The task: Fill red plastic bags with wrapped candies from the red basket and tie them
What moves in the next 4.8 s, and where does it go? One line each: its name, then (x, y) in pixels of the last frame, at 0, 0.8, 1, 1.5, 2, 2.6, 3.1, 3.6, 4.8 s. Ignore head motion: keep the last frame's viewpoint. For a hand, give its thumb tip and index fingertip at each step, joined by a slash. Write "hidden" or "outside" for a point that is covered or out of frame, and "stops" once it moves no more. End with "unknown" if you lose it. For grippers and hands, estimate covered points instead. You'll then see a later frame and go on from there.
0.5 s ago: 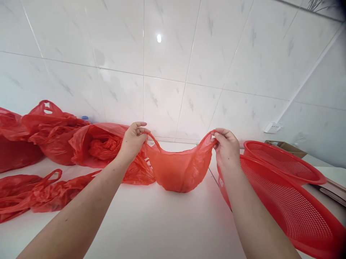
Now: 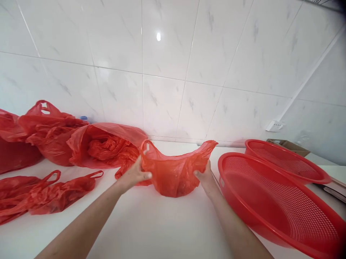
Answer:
red plastic bag: (174, 173) (173, 177) (171, 183) (173, 185) (171, 191) (175, 195) (170, 194) stops
left hand: (157, 180)/(160, 164) (161, 163)/(161, 163) (163, 167)/(165, 166) (162, 165)/(167, 169) (171, 171)/(170, 174) (182, 189)/(177, 162) (166, 169)/(166, 172) (164, 167)/(168, 166) (170, 170)/(172, 173)
right hand: (194, 170)/(202, 153) (190, 162)/(186, 161) (181, 166)/(180, 168) (188, 163)/(187, 174) (172, 172)/(168, 168) (177, 165)/(176, 169) (174, 170)/(172, 167) (177, 175)/(174, 174) (176, 177)/(173, 171)

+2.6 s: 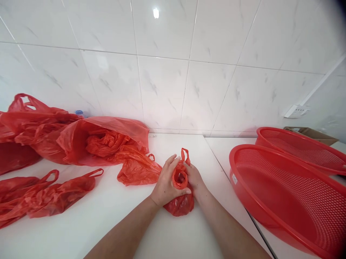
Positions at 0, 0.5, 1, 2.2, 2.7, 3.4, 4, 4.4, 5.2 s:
red plastic bag: (180, 196) (175, 194) (176, 195) (177, 193) (179, 189) (183, 177) (191, 183) (147, 158) (46, 175)
left hand: (189, 189)/(181, 159) (170, 167)/(169, 169) (167, 164)/(172, 163) (174, 167)/(177, 170) (172, 167)/(173, 168) (160, 169)/(162, 161) (190, 198)/(180, 159) (140, 159)/(139, 153) (96, 164)/(94, 157)
right hand: (182, 161)/(180, 166) (179, 168)/(176, 163) (182, 173)/(179, 171) (181, 175)/(178, 168) (192, 162)/(190, 163) (208, 165)/(205, 160) (189, 169)/(188, 173) (185, 168)/(186, 173) (183, 167)/(188, 174)

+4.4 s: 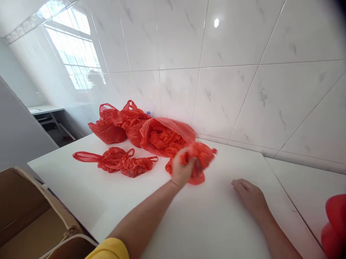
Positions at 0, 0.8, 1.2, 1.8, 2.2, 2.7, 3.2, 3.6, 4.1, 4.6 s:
red plastic bag: (198, 158) (134, 149) stops
red plastic bag: (172, 167) (172, 167) (195, 172) (223, 174) (223, 169) (264, 196) (232, 219) (219, 198) (222, 191) (228, 190)
left hand: (193, 157)/(192, 151) (159, 151)/(159, 145) (202, 185)/(206, 175) unknown
right hand: (234, 182)/(234, 188) (232, 181)/(237, 191) (232, 181)/(232, 187) (231, 178)/(227, 169) (256, 180)/(260, 181) unknown

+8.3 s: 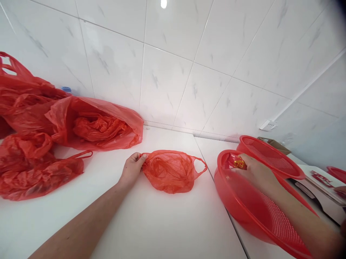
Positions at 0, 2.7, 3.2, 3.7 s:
red snack packet with gold emblem: (239, 163) (170, 172) stops
maroon and white candy packet: (231, 160) (182, 168) stops

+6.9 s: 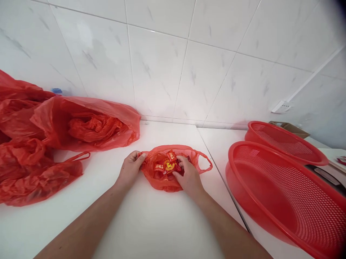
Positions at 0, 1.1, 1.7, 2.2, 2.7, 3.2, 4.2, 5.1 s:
red snack packet with gold emblem: (171, 167) (177, 163) (200, 155) (174, 163) (169, 167) stops
right hand: (175, 172)/(176, 157) (185, 162)/(189, 158) (205, 155)/(209, 151) (187, 162)/(188, 155) (189, 168)/(184, 157) (189, 167)/(183, 157) (187, 164)/(185, 158) (188, 160)/(185, 161)

